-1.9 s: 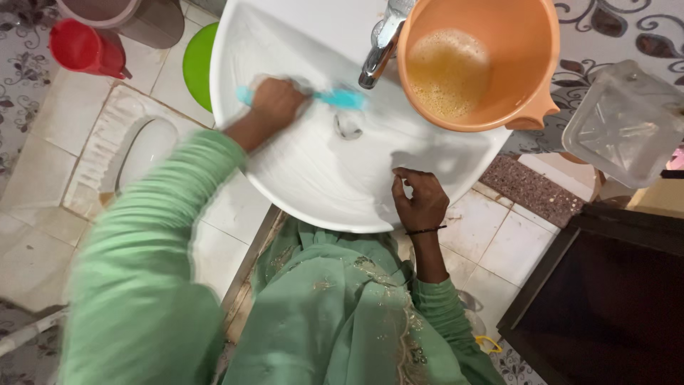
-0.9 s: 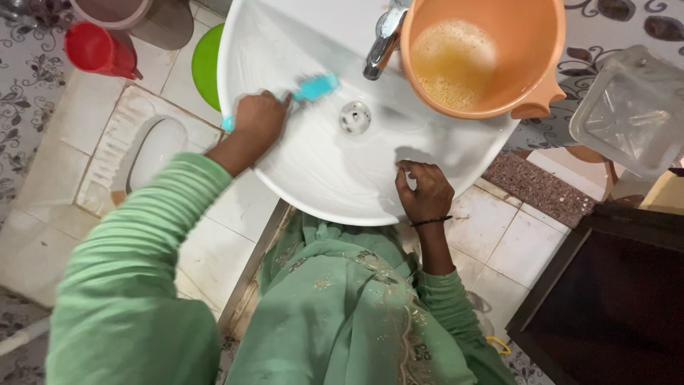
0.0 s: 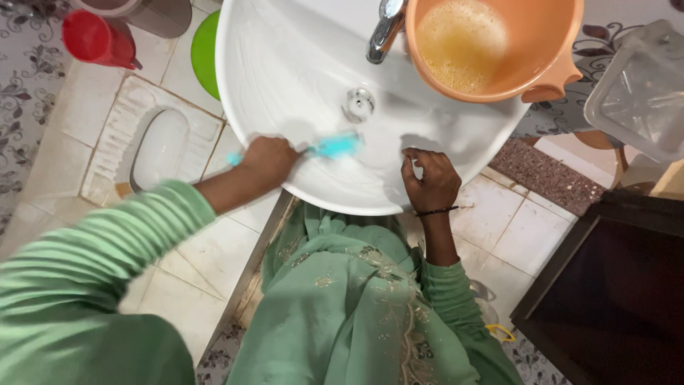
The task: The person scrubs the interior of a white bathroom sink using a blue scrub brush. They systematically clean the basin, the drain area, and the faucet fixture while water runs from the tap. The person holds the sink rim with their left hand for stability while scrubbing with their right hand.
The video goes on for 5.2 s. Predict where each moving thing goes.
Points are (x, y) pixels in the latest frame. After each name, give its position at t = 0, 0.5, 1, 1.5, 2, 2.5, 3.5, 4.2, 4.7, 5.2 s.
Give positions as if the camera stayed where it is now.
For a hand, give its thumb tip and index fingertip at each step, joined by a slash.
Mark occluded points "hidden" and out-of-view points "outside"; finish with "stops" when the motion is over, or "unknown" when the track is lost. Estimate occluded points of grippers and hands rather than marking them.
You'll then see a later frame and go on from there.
turquoise scrub brush: (299, 152) (321, 162) (351, 175) (340, 171) (296, 128) (250, 98) (290, 175) (258, 84) (318, 161) (352, 107)
left hand: (284, 156)/(303, 140) (305, 173)/(327, 160) (326, 189)/(350, 168) (321, 185)/(343, 167) (285, 146)/(290, 131) (245, 109)/(251, 89) (273, 202)/(282, 172) (246, 114)/(259, 75) (306, 172)/(323, 157) (331, 118)/(348, 102)

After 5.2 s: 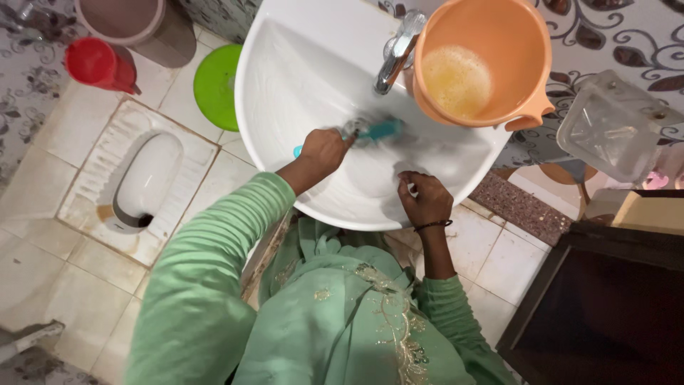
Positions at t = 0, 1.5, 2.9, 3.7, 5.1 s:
turquoise scrub brush: (351, 138) (304, 115) (342, 172) (324, 168) (264, 108)
left hand: (332, 147)/(347, 133) (299, 123)/(308, 112) (325, 185)/(340, 171) (314, 178)/(322, 172) (255, 126)/(262, 108)

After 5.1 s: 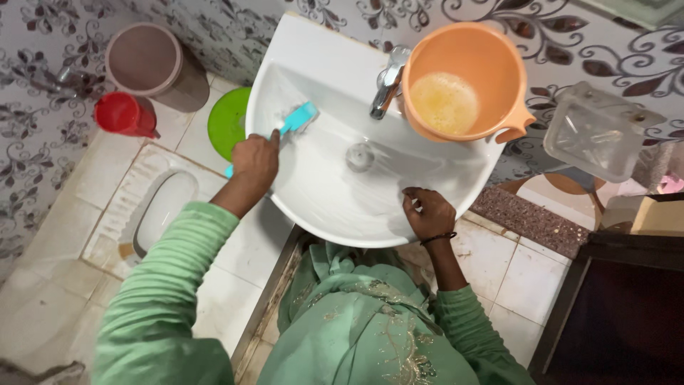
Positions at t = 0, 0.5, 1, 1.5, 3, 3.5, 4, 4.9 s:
turquoise scrub brush: (276, 135) (281, 144) (309, 177) (350, 208) (347, 165) (340, 167) (342, 179) (358, 188)
left hand: (268, 151)/(274, 135) (272, 153)/(280, 141) (300, 188)/(309, 185) (342, 215)/(356, 204) (336, 174)/(338, 176) (327, 171)/(342, 168) (335, 185)/(344, 176) (346, 203)/(359, 182)

